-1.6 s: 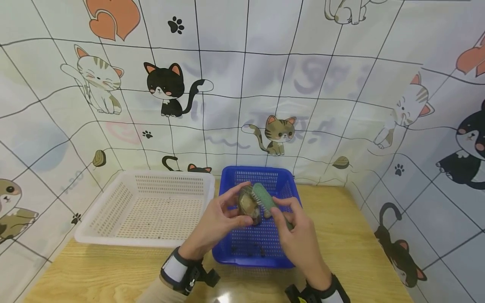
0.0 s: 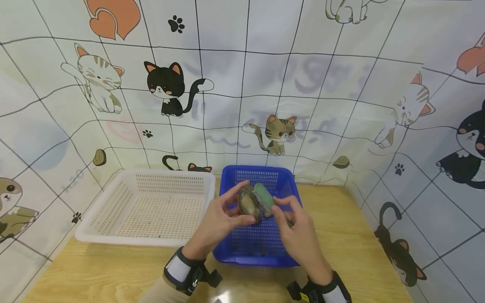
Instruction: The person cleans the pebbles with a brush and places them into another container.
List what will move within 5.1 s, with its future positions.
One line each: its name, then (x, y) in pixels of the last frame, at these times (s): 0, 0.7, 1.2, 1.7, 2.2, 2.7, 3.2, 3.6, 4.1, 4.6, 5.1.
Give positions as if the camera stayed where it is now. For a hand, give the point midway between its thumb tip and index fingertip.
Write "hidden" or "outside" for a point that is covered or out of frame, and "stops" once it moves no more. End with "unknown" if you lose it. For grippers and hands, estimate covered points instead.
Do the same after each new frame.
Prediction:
green scrub brush: (268, 202) (267, 202) (260, 207) (264, 203) (266, 202) (261, 207) (264, 203) (259, 208) (265, 204) (262, 206) (269, 200)
large olive-green striped pebble: (249, 204) (254, 210) (252, 213) (249, 204) (254, 209) (244, 201) (251, 210) (245, 205) (247, 201) (251, 212) (254, 212)
left hand: (256, 199) (261, 205) (264, 208) (257, 200) (260, 202) (254, 196) (259, 203) (256, 200) (255, 198) (260, 206) (260, 206)
right hand: (275, 207) (274, 206) (267, 210) (271, 207) (272, 206) (268, 213) (270, 208) (265, 213) (272, 210) (268, 210) (276, 206)

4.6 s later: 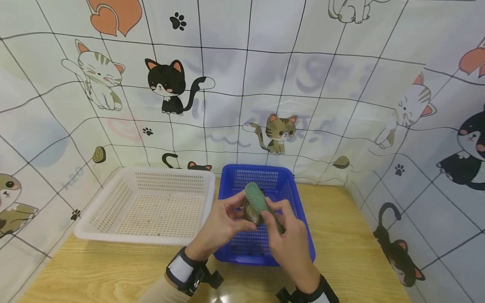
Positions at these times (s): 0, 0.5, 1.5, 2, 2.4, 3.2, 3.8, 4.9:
green scrub brush: (261, 205) (269, 199) (270, 199) (264, 204) (260, 210) (258, 210) (269, 201) (269, 203)
large olive-green striped pebble: (251, 211) (253, 211) (257, 212) (248, 203) (248, 210) (244, 197) (255, 212) (256, 215)
left hand: (260, 205) (260, 205) (262, 206) (252, 198) (259, 203) (253, 198) (260, 206) (261, 211)
right hand: (268, 209) (276, 205) (278, 207) (271, 210) (269, 211) (264, 214) (276, 207) (274, 208)

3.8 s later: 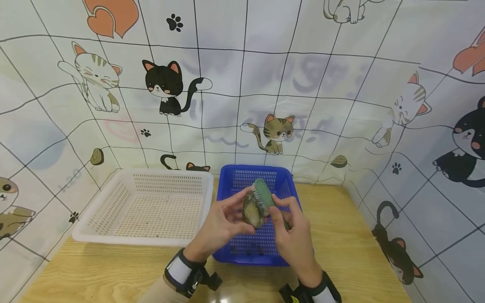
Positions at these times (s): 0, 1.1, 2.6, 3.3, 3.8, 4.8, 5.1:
green scrub brush: (268, 200) (267, 202) (278, 201) (283, 199) (286, 198) stops
large olive-green striped pebble: (253, 211) (254, 215) (254, 207) (215, 194) (189, 190) (193, 212) (191, 216)
left hand: (258, 206) (259, 210) (259, 202) (221, 190) (199, 191) (193, 222) (195, 215)
right hand: (274, 206) (272, 208) (285, 206) (290, 203) (292, 201) stops

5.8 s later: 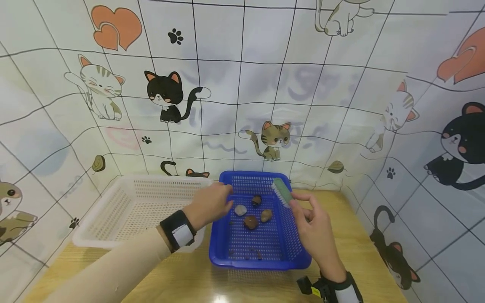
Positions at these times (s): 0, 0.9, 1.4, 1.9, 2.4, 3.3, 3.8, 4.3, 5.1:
green scrub brush: (287, 197) (288, 199) (287, 200) (289, 200) (289, 199) (283, 199) (275, 202) (268, 205) (266, 207)
reddish-brown pebble: (251, 222) hidden hidden hidden (263, 207) (255, 202) (251, 202) stops
left hand: (235, 200) (266, 225) (268, 220) (265, 225) (271, 216) (263, 202) (254, 201) stops
right hand: (293, 198) (291, 201) (292, 203) (293, 200) (294, 200) (287, 202) (281, 205) (272, 207) (269, 212)

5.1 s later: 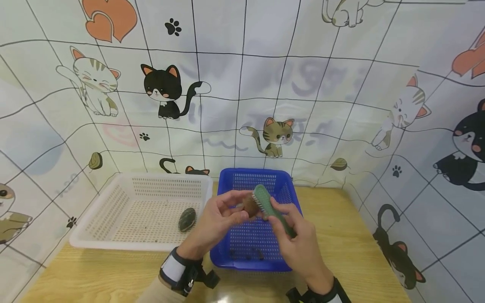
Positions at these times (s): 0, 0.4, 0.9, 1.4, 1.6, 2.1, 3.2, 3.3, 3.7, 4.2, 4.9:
green scrub brush: (269, 208) (262, 211) (261, 210) (265, 206) (259, 211) (265, 205) (256, 213) (256, 213) (267, 205) (256, 213) (262, 211)
reddish-brown pebble: (251, 205) (250, 208) (245, 201) (248, 202) (243, 201) (247, 204) (243, 207) (243, 209) (248, 204) (246, 203) (242, 201)
right hand: (272, 213) (265, 214) (265, 214) (267, 211) (262, 215) (268, 213) (261, 219) (261, 218) (270, 214) (263, 221) (268, 211)

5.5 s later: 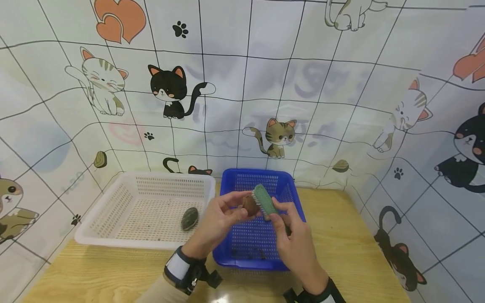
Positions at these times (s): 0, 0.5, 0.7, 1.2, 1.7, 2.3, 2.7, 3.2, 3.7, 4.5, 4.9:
green scrub brush: (269, 207) (257, 207) (264, 202) (259, 214) (264, 212) (266, 207) (258, 215) (266, 207) (257, 213) (274, 202) (277, 203)
right hand: (274, 209) (265, 208) (271, 205) (266, 214) (270, 216) (273, 211) (265, 218) (273, 210) (264, 216) (280, 207) (283, 208)

